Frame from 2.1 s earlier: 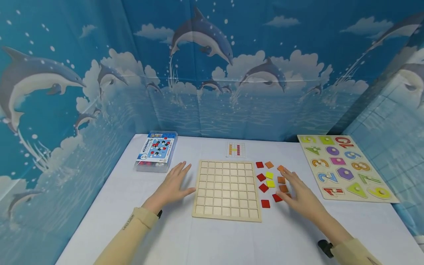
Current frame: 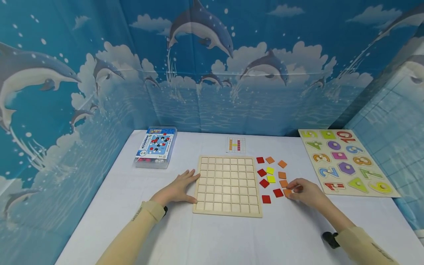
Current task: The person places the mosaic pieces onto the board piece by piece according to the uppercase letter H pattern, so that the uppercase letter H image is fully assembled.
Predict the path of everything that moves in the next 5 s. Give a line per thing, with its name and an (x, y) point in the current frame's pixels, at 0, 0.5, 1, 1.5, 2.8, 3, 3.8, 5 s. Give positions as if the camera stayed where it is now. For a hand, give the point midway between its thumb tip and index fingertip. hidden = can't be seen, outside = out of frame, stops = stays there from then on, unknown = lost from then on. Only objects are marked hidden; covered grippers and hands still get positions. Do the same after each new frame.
orange square mosaic tile: (288, 193) (289, 193) (290, 194) (269, 180) (211, 167) stops
right hand: (295, 192) (294, 193) (295, 194) (274, 181) (218, 166) (218, 166) (271, 165) (288, 180)

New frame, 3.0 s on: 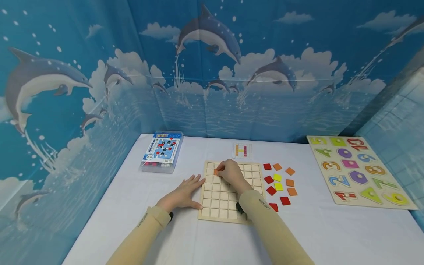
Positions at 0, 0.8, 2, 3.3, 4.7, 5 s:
orange square mosaic tile: (292, 192) (292, 192) (292, 192) (294, 194) (240, 174) (221, 175)
right hand: (224, 172) (278, 171) (296, 188) (298, 195) (246, 173) (228, 174)

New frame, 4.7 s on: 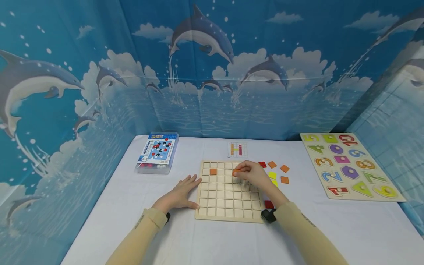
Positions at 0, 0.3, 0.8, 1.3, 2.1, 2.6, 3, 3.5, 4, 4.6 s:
orange square mosaic tile: (236, 173) (217, 174) (213, 178) stops
right hand: (241, 172) (224, 173) (220, 176) (219, 177) (222, 176) (269, 162) (291, 164) (291, 169) (290, 174) (289, 178)

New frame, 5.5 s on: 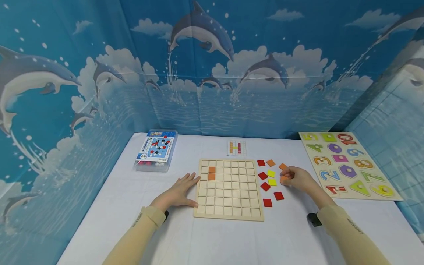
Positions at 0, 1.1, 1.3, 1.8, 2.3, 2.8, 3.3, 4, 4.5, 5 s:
orange square mosaic tile: (284, 179) (242, 170) (223, 175) (212, 183) stops
right hand: (288, 179) (248, 168) (229, 173) (217, 182) (218, 182) (224, 179) (275, 160) (293, 159) (290, 161) (289, 164)

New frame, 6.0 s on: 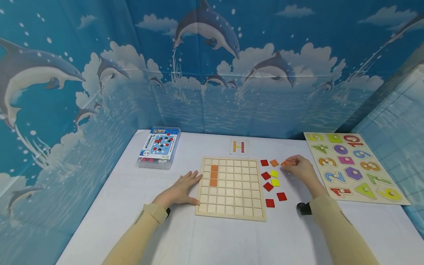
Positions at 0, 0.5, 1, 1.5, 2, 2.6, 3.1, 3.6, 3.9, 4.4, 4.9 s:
orange square mosaic tile: (285, 164) (249, 171) (219, 181) (214, 191) stops
right hand: (291, 164) (255, 170) (227, 181) (220, 189) (221, 190) (221, 190) (252, 165) (285, 155) (287, 156) (285, 157) (282, 158)

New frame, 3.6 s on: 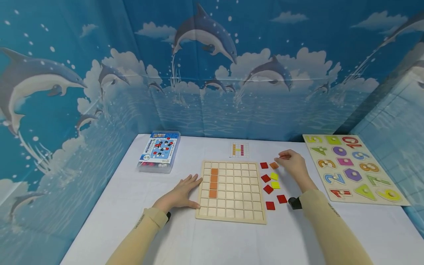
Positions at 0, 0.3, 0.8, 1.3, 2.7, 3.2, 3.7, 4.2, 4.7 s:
orange square mosaic tile: (274, 166) (274, 166) (274, 166) (273, 165) (273, 165) (240, 177) (215, 199) (212, 202) (212, 202)
right hand: (284, 157) (287, 158) (284, 159) (281, 161) (279, 164) (247, 176) (222, 197) (219, 201) (219, 202)

